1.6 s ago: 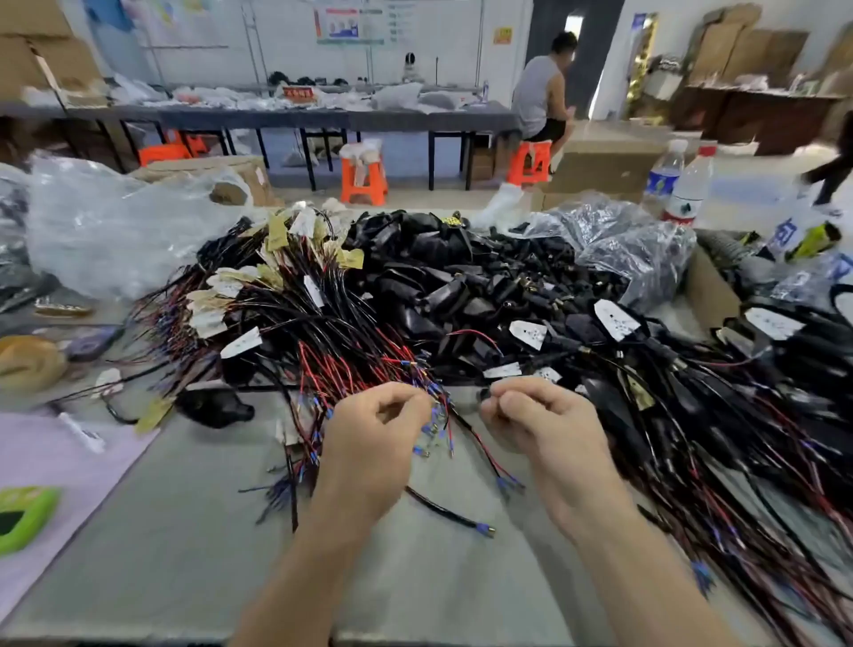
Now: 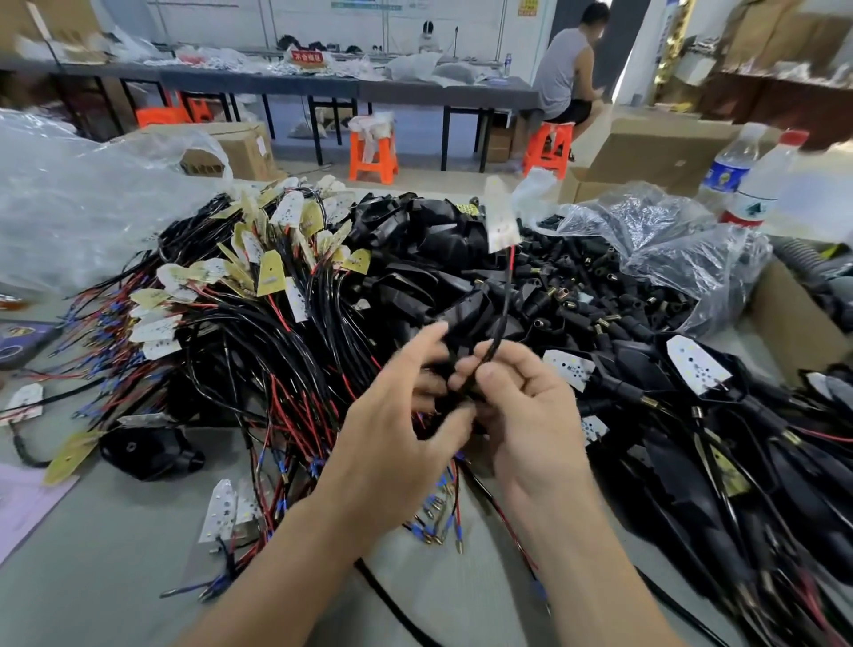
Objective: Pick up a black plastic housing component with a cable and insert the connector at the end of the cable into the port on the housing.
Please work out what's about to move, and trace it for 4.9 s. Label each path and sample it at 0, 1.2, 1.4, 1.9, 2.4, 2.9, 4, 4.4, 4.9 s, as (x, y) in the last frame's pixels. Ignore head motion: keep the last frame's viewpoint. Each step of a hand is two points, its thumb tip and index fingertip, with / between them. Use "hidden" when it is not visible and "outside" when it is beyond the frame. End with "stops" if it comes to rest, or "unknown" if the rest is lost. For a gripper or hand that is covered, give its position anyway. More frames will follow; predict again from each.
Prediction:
black cable with LED board and blue-tipped wires: (490, 351) (523, 329) (527, 322) (537, 328) (610, 311) (599, 344) (576, 320) (576, 315) (577, 334)
black plastic lamp housing: (462, 315) (462, 315) (465, 317) (464, 372) (473, 374) (477, 367) (483, 367) (490, 380) (470, 363)
left hand: (466, 411)/(448, 324) (470, 336)/(475, 358) (455, 327)/(441, 307) (426, 399)/(451, 372) (442, 396)/(440, 333) (440, 389)/(444, 336) (453, 374)/(460, 351) (464, 388)/(463, 356) (443, 377)/(446, 352)
right hand: (485, 350)/(475, 341) (513, 359)/(513, 342) (502, 373)/(504, 363) (516, 357)/(509, 377) (551, 313)/(568, 309) (534, 352)/(547, 343) (514, 335)/(508, 337) (524, 328)/(518, 327) (485, 372)/(490, 358)

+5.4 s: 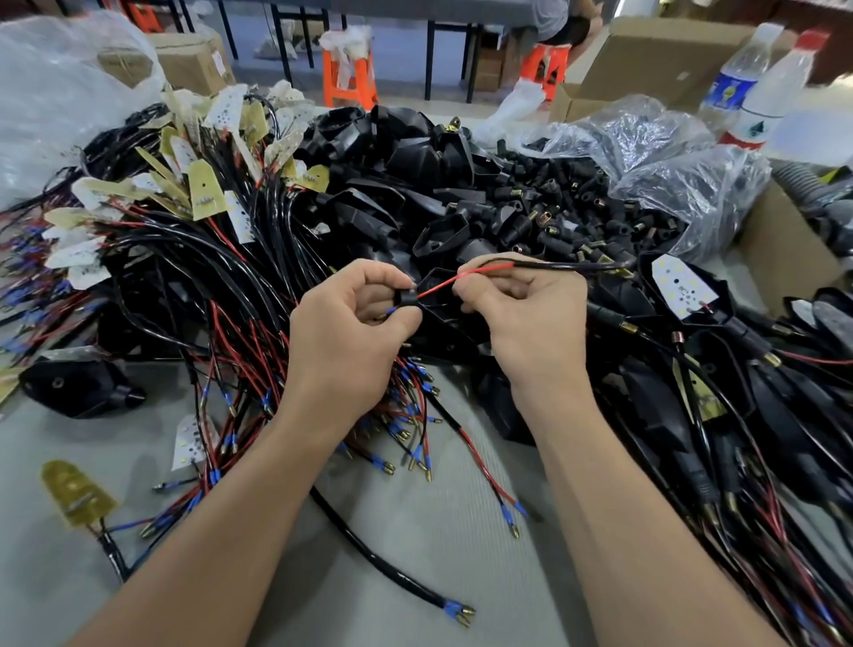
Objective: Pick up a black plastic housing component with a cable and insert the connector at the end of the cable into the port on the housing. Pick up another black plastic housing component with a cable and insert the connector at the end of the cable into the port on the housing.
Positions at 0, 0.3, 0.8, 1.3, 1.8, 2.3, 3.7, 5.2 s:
black cable with LED board and blue-tipped wires: (549, 265) (549, 271) (526, 272) (477, 311) (452, 342) (469, 384) (467, 280) (434, 341)
black plastic lamp housing: (444, 296) (450, 302) (457, 298) (518, 271) (469, 292) (513, 266) (357, 273) (496, 471)
left hand: (417, 313)/(412, 286) (425, 324)/(421, 296) (386, 282)/(398, 254) (354, 368)/(402, 352) (481, 373)/(473, 399) (478, 436)/(451, 445) (371, 276)/(360, 261) (437, 296)/(434, 265)
right hand: (461, 283)/(459, 276) (451, 274)/(455, 270) (430, 305)/(447, 249) (537, 266)/(494, 227) (453, 289)/(446, 223) (516, 249)/(522, 223) (456, 282)/(435, 282) (440, 358)/(398, 362)

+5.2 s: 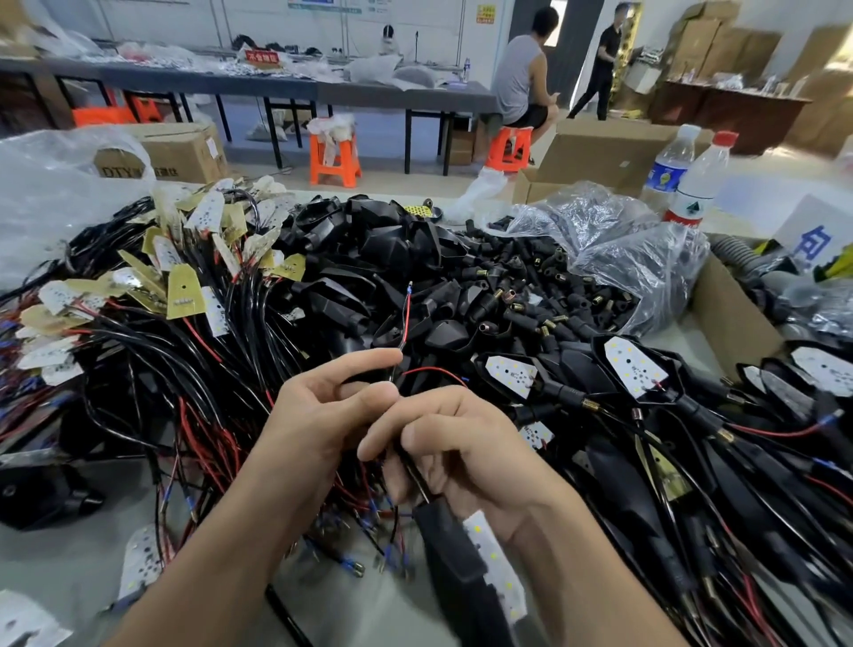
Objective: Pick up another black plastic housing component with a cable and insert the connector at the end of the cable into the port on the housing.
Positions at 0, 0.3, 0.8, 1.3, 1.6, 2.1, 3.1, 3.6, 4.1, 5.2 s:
black cable with LED board and blue-tipped wires: (400, 434) (396, 428) (429, 417) (400, 441) (384, 452) (385, 487) (373, 521) (364, 522) (352, 530) (340, 532)
black plastic lamp housing: (464, 574) (477, 576) (498, 598) (517, 615) (506, 623) (509, 622) (482, 639) (474, 640) stops
black rubber stem with brass threaded tip: hidden hidden hidden hidden hidden (472, 304) (449, 343) (466, 347) (453, 349) (448, 351)
left hand: (402, 388)/(400, 355) (406, 421)/(408, 404) (436, 442)/(431, 435) (393, 347)/(418, 366) (393, 377)/(394, 347) (397, 377)/(396, 372) (407, 376)/(409, 363) (373, 377)/(389, 348) (395, 377)/(411, 359) (406, 382)/(399, 358)
right hand: (404, 453)/(362, 461) (440, 372)/(413, 373) (432, 338)/(421, 344) (390, 372)/(396, 411) (480, 314)/(467, 332) (494, 317)/(499, 326) (461, 342)/(447, 334) (487, 342)/(468, 334) (476, 343)/(456, 332) (470, 345)/(452, 336)

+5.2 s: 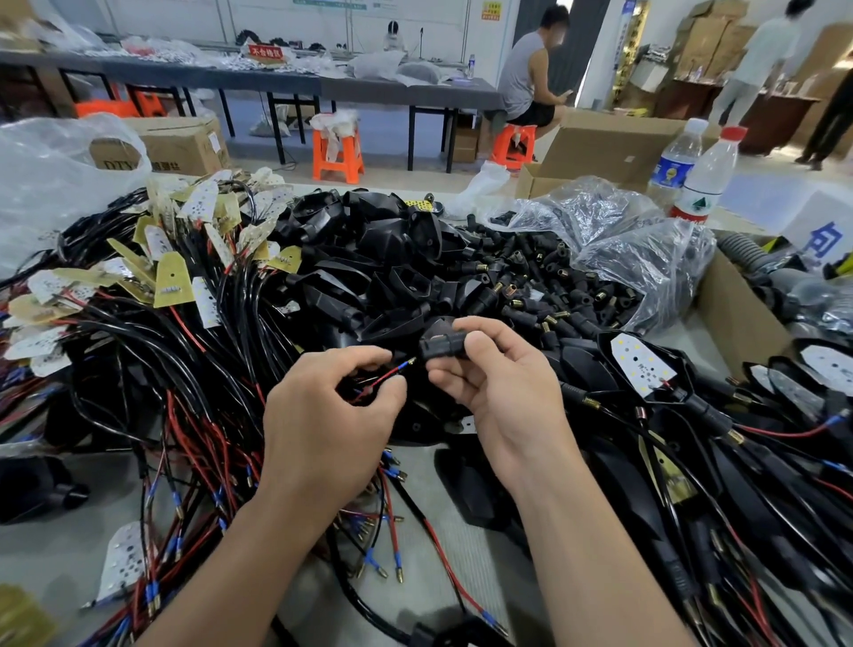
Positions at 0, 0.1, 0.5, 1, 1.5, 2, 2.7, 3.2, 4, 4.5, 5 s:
black cable with LED board and blue-tipped wires: (331, 527) (331, 526) (326, 525) (331, 528) (334, 523) (332, 522) (359, 512) (353, 513) (380, 474) (393, 455) (386, 458)
black plastic lamp housing: (467, 636) (468, 639) (475, 645) outside outside outside outside outside outside (458, 628) (452, 628)
black rubber stem with brass threaded tip: (445, 344) (447, 345) (445, 347) (439, 350) (449, 354) (447, 347) (442, 349) (416, 360) (391, 340) (361, 334) (357, 331)
left hand: (401, 375)/(394, 350) (397, 373)/(400, 374) (390, 408)/(384, 390) (367, 387)/(384, 371) (382, 373)/(396, 373) (378, 370)/(391, 365) (417, 383)/(395, 330) (414, 386)/(406, 369) (385, 352)/(401, 353) (371, 359)/(376, 349) (369, 353)/(369, 347)
right hand: (468, 338)/(449, 328) (468, 339)/(451, 330) (469, 340)/(453, 332) (465, 344)/(447, 337) (477, 349)/(456, 336) (471, 349)/(452, 334) (461, 343)/(445, 332) (433, 348)/(434, 343) (451, 338)/(432, 328) (422, 371)/(406, 371) (408, 390)/(395, 400)

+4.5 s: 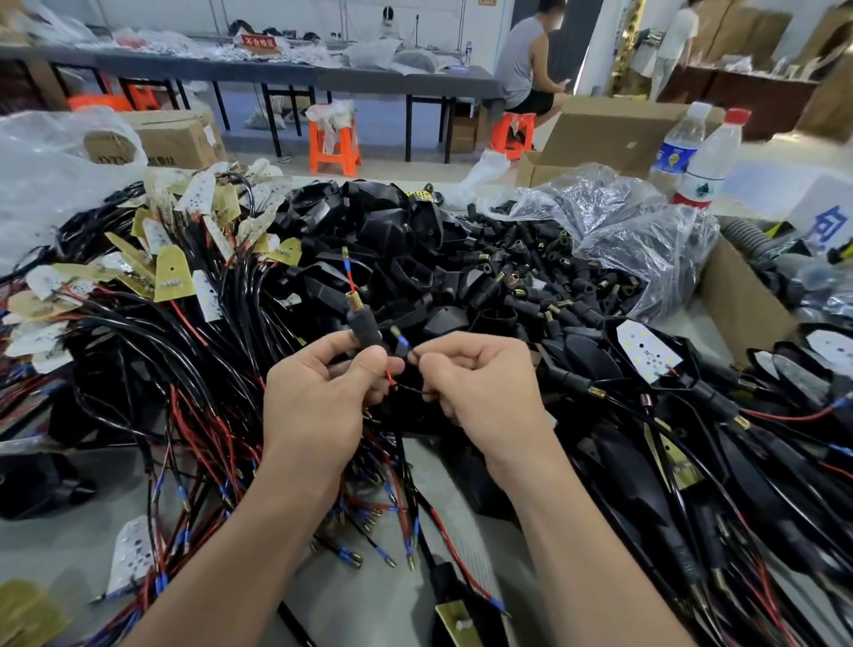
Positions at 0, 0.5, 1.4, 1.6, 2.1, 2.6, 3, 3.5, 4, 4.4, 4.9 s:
black cable with LED board and blue-tipped wires: (399, 447) (392, 449) (392, 457) (393, 450) (404, 454) (403, 455) (402, 455) (405, 453) (410, 451) (432, 425) (448, 319)
black plastic lamp housing: (467, 616) (461, 617) (469, 623) (468, 618) (464, 621) (463, 618) (464, 614) (464, 615) (469, 620) (480, 634) (403, 510)
black rubber stem with brass threaded tip: (364, 326) (360, 323) (370, 321) (370, 321) (377, 327) (380, 329) (368, 326) (375, 321) (397, 344) (417, 356) (435, 369)
left hand: (374, 351)/(379, 341) (372, 345)/(372, 339) (381, 345)/(386, 339) (384, 346)/(383, 342) (391, 348)/(405, 352) (391, 350)/(406, 361) (384, 346)/(395, 370) (383, 345)/(409, 354) (406, 363)/(421, 369) (424, 382)/(427, 415) (435, 399)/(440, 437)
right hand: (426, 362)/(410, 362) (412, 382)/(399, 391) (414, 382)/(409, 394) (413, 378)/(406, 390) (404, 359)/(395, 365) (396, 368)/(396, 386) (388, 370)/(379, 383) (383, 362)/(381, 390) (424, 325)/(410, 319) (404, 271)/(390, 277) (488, 213)/(479, 209)

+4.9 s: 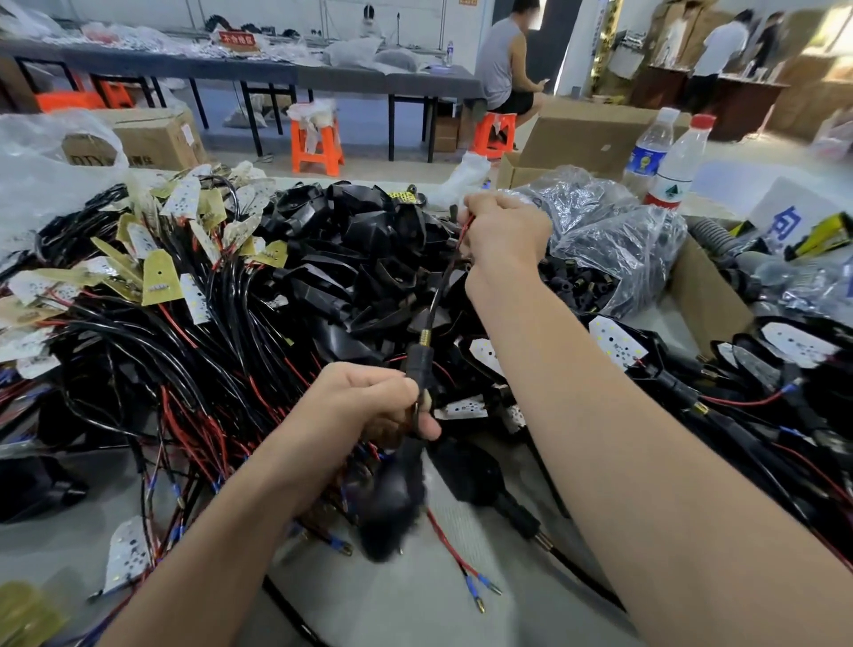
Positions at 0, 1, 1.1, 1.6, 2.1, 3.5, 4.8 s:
black cable with LED board and blue-tipped wires: (431, 317) (479, 290) (486, 298) (494, 333) (532, 332) (526, 336) (488, 337)
black plastic lamp housing: (391, 500) (354, 366) (351, 369) (349, 362) (370, 353) (369, 368) (344, 370)
black rubber stem with brass threaded tip: (418, 365) (426, 328) (426, 333) (431, 352) (457, 346) (459, 348) (435, 354)
left hand: (419, 394)/(425, 430) (364, 387)/(366, 312) (350, 378)/(354, 314) (343, 368)/(344, 299) (372, 362)/(373, 335) (355, 326)/(372, 345) (345, 332)/(363, 329)
right hand: (468, 215)/(459, 212) (430, 329)/(425, 310) (430, 338)/(427, 320) (410, 361)/(409, 347) (429, 363)/(433, 339) (422, 356)/(432, 338) (425, 333)/(447, 362)

